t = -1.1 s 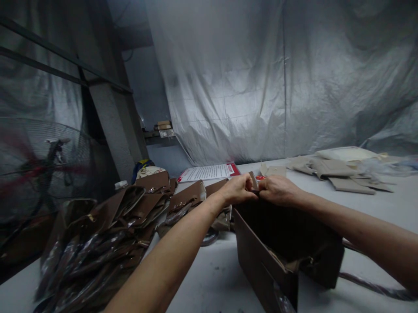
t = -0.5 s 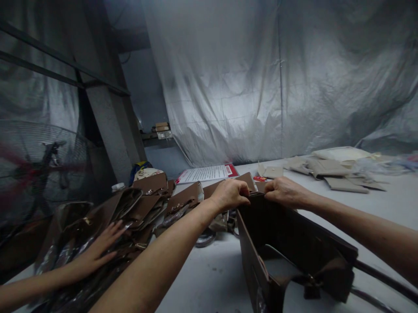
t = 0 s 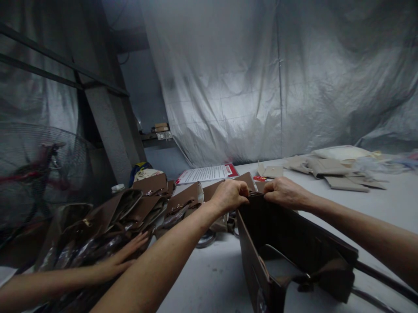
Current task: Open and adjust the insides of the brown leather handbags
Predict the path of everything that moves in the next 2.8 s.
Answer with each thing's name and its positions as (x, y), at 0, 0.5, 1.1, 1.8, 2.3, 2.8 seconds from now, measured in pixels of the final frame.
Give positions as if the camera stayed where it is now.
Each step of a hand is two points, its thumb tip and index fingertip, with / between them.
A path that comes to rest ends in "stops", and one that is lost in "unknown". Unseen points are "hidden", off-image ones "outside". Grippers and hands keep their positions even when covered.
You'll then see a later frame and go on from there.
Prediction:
brown leather handbag: (291, 250) (291, 250) (290, 252) (285, 234) (282, 237) (277, 238)
right hand: (268, 196)/(268, 202) (268, 196)/(268, 202) (267, 196)/(269, 202) (265, 195)/(268, 201) (261, 193)/(259, 195) (264, 194)/(266, 198)

